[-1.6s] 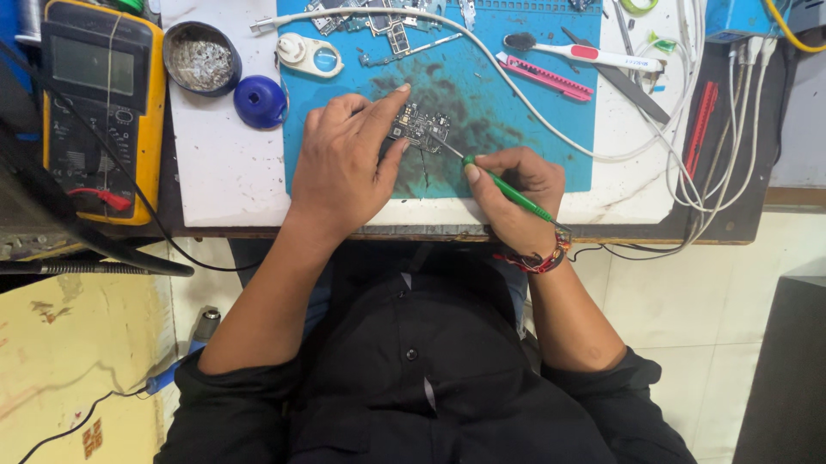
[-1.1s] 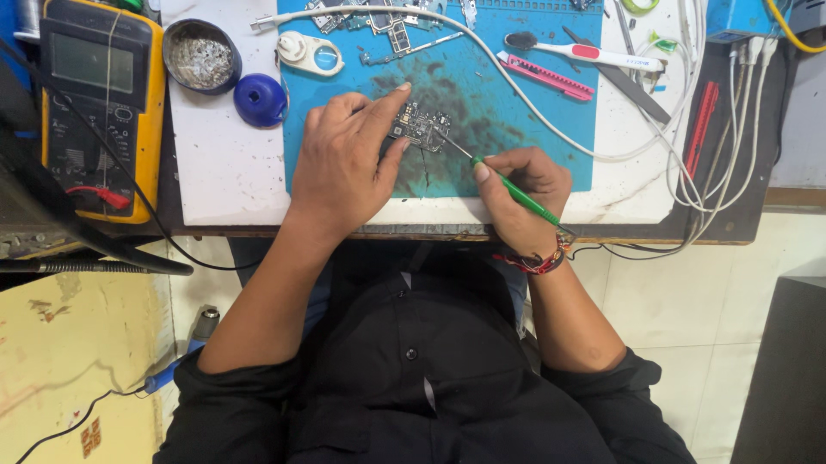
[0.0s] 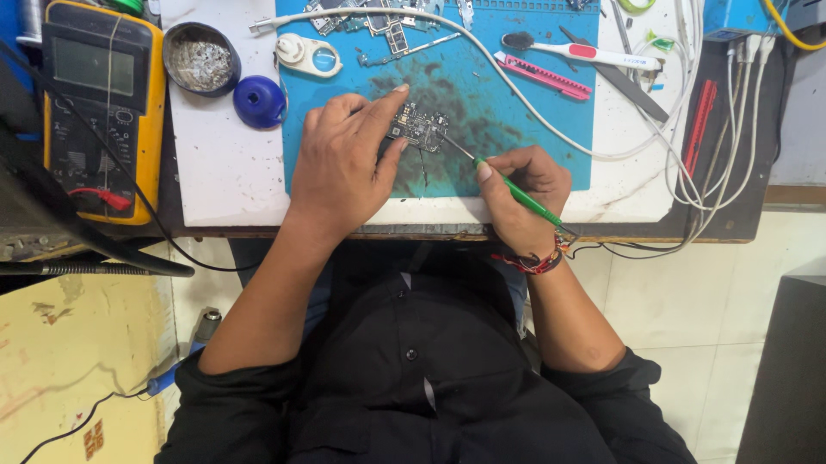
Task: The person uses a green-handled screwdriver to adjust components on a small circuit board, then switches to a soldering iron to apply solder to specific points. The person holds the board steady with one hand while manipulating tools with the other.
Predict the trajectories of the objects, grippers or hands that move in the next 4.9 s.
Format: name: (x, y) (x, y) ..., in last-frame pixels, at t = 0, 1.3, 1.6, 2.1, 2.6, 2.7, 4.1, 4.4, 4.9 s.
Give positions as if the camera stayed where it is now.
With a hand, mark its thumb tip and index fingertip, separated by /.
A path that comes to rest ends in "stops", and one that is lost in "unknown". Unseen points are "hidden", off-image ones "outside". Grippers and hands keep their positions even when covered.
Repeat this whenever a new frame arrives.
left hand: (404, 146)/(403, 87) (415, 165)/(399, 95) (409, 164)/(406, 92) stops

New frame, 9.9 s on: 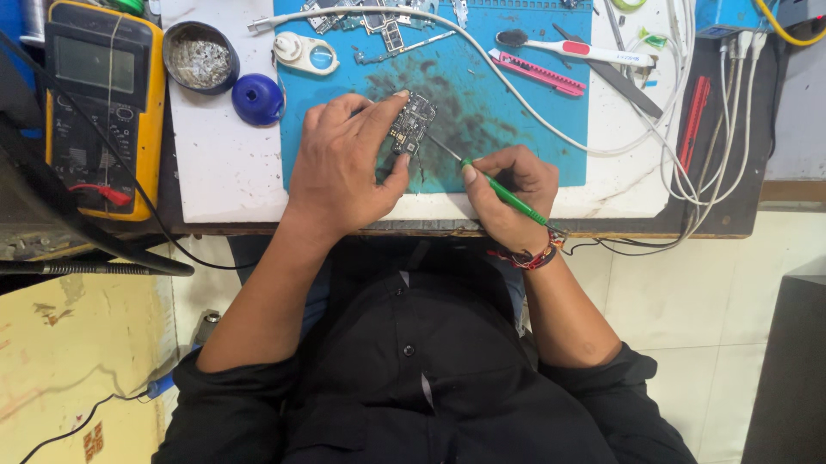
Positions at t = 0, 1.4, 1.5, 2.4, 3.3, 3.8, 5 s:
left hand: (405, 162)/(403, 96) (406, 157)/(408, 99) (419, 156)/(407, 101) (418, 171)/(408, 151) stops
right hand: (470, 167)/(480, 168) (484, 155)/(493, 149) (484, 155)/(494, 149) (462, 172)/(469, 163) (456, 170)/(464, 161) stops

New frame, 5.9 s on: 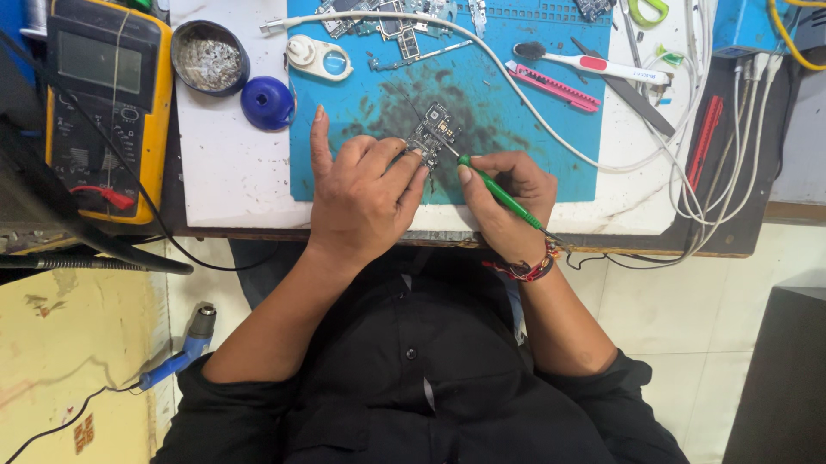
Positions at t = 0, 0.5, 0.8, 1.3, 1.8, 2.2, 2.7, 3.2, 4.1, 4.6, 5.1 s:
green-handled soldering iron: (488, 182) (487, 181) (486, 180) (485, 180) (485, 182) (484, 183) (498, 179) (519, 182) (488, 187) stops
left hand: (424, 171)/(418, 156) (423, 170)/(419, 156) (423, 169)/(417, 154) (422, 171)/(418, 155) (422, 170)/(418, 154) (424, 171)/(418, 154) (423, 170)/(417, 155) (417, 175)/(408, 149) (424, 193)/(422, 161) stops
right hand: (467, 171)/(474, 163) (467, 169)/(475, 163) (467, 170)/(474, 164) (467, 172)/(474, 165) (466, 173)/(473, 165) (464, 174)/(472, 168) (480, 169)/(489, 162) (497, 166)/(504, 161) (459, 171)/(470, 168) (458, 175)/(470, 172) (459, 168)/(469, 165)

